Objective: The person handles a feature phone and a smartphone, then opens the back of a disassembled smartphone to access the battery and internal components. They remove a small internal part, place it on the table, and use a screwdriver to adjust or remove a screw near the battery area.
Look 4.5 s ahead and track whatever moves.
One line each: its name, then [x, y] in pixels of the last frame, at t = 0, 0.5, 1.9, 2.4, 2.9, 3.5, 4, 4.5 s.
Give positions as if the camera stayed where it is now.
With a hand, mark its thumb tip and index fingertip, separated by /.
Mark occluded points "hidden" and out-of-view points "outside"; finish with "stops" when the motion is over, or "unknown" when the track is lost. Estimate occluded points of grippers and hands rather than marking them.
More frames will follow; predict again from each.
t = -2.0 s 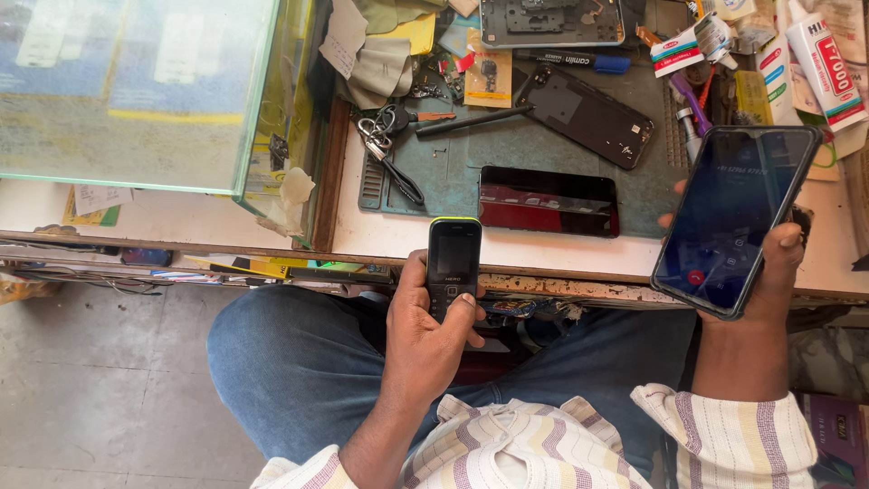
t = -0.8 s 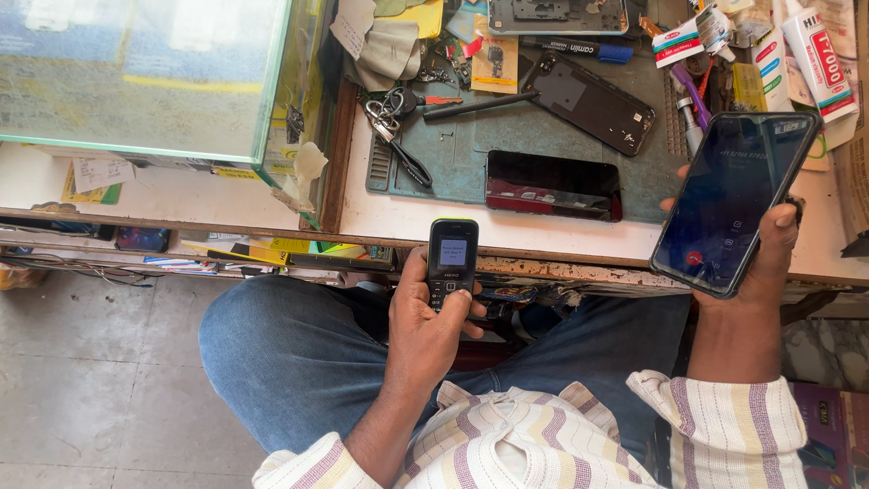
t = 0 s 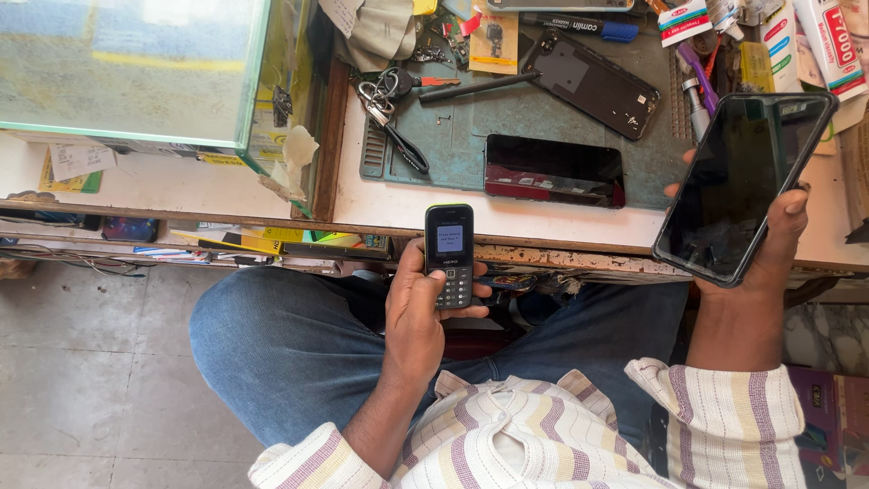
black feature phone with green trim: [449, 257] [453, 255] [447, 259] [446, 260] [446, 260] [447, 260] [446, 264] [271, 283]
left hand: [434, 275]/[451, 236] [440, 279]/[455, 235] [463, 284]/[458, 248] [460, 284]/[455, 246] [461, 283]/[454, 245] [461, 283]/[457, 248] [460, 287]/[454, 249] [316, 312]/[283, 270]
right hand: [796, 196]/[730, 141] [796, 200]/[730, 140] [802, 197]/[724, 142] [797, 199]/[722, 143] [798, 198]/[727, 143] [796, 198]/[727, 150] [793, 200]/[726, 145] [825, 197]/[729, 152]

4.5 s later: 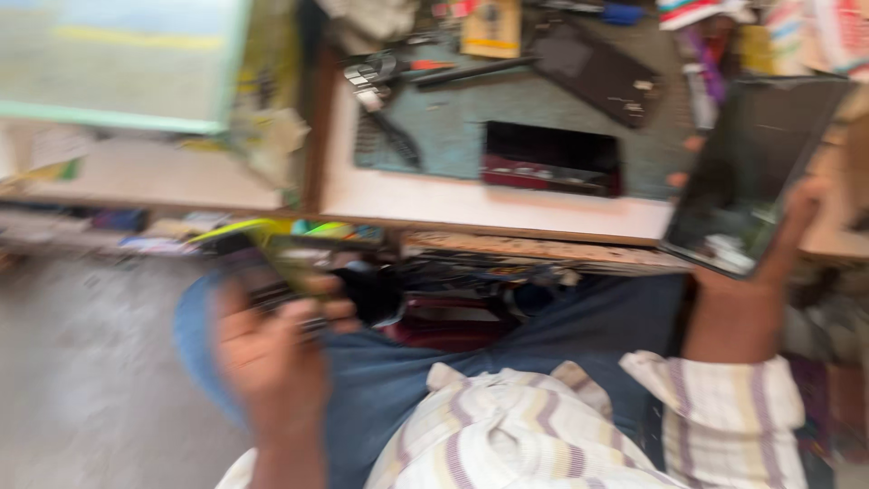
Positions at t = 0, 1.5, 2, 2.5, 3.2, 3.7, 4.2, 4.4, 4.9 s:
black feature phone with green trim: [258, 276] [112, 304] [94, 306] [113, 296] hidden hidden hidden hidden hidden
smartphone in black case: [754, 174] [727, 223] [720, 226] [713, 230] [807, 168] outside outside outside outside
left hand: [306, 306]/[271, 262] [131, 280]/[126, 296] [108, 295]/[119, 309] [111, 263]/[127, 282] [201, 194]/[161, 185] unknown
right hand: [829, 187]/[731, 141] [759, 170]/[739, 162] unknown

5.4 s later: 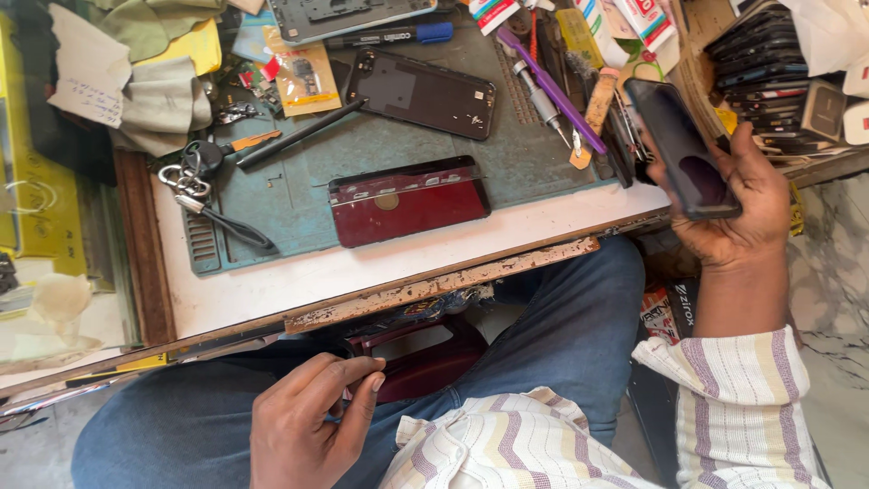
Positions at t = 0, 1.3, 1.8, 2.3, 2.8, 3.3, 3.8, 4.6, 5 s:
smartphone in black case: [682, 148] [666, 157] [364, 351] [244, 361] [261, 351] [264, 348] [270, 350] [317, 342] [328, 328]
left hand: [376, 377]/[373, 365] [403, 386]/[399, 361] [347, 393]/[358, 367] [260, 417]/[251, 393] [246, 403]/[252, 354] [244, 400]/[255, 349] [241, 397]/[258, 350] [274, 365]/[294, 318] [330, 386]/[286, 302]
right hand: [757, 116]/[673, 126] [752, 152]/[662, 151] [419, 368]/[349, 292] [292, 480]/[242, 263] [347, 377]/[270, 266] [348, 377]/[274, 264] [343, 388]/[285, 265] [373, 382]/[336, 280] [382, 365]/[353, 264]

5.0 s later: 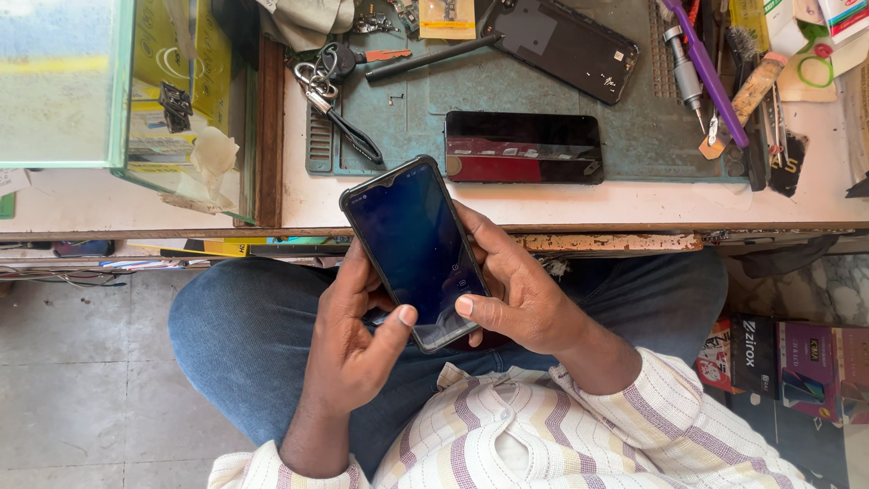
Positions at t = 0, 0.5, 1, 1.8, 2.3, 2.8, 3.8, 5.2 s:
smartphone in black case: [415, 254] [416, 255] [414, 253] [409, 257] [407, 258] [407, 258] [386, 272] [418, 293]
left hand: [407, 307]/[381, 220] [413, 316]/[366, 216] [412, 321]/[364, 219] [406, 316]/[364, 222] [395, 311]/[363, 224] [394, 313]/[363, 223] [361, 269]/[360, 245] [423, 367]/[375, 234]
right hand: [460, 302]/[449, 201] [446, 310]/[443, 201] [447, 305]/[446, 201] [440, 321]/[435, 206] [436, 333]/[433, 209] [436, 329]/[433, 210] [435, 338]/[419, 231] [437, 381]/[436, 221]

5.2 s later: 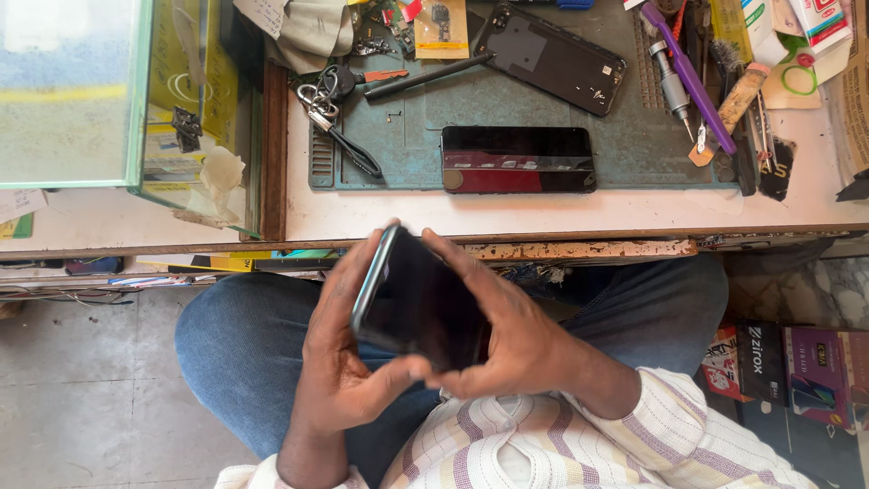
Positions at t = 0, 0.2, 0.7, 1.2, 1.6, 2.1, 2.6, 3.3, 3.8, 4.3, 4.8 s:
smartphone in black case: [418, 302] [407, 367] hidden hidden hidden hidden hidden hidden hidden hidden hidden
backless smartphone with exposed battery: [517, 160] [517, 160] [517, 160] [517, 160] [529, 163] [517, 160] [534, 152] [506, 169] [509, 157] stops
left hand: [424, 373]/[375, 245] [425, 434]/[399, 283] [478, 307]/[443, 199] [592, 221]/[571, 84] [526, 228]/[525, 129] [503, 201]/[512, 130] [513, 141]/[497, 108] [510, 131]/[500, 100] [498, 126]/[498, 114] [499, 119]/[499, 107] [502, 113]/[498, 105]
right hand: [438, 389]/[434, 232] [439, 439]/[447, 262] unknown

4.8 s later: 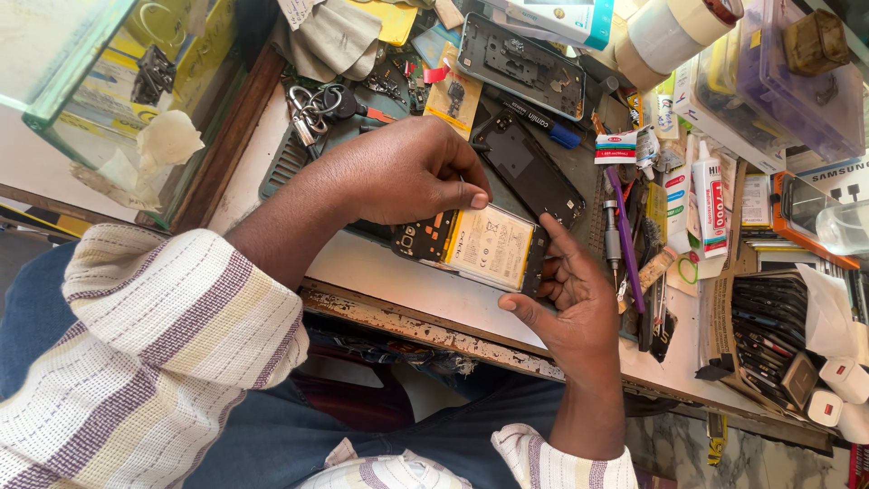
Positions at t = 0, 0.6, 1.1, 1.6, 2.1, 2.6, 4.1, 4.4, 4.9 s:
backless smartphone with exposed battery: [470, 243] [486, 243] [534, 224] [531, 232] [530, 234] [520, 229] stops
left hand: [484, 204]/[479, 194] [514, 170]/[493, 183] [541, 230]/[538, 139] [531, 267]/[539, 149] [520, 266]/[523, 104] [500, 252]/[503, 101] [494, 244]/[506, 108] stops
right hand: [498, 299]/[543, 218] [509, 305]/[549, 223] [540, 304]/[560, 228] [539, 309]/[547, 237] [534, 309]/[550, 235] [517, 306]/[550, 234] [510, 305]/[544, 236] stops

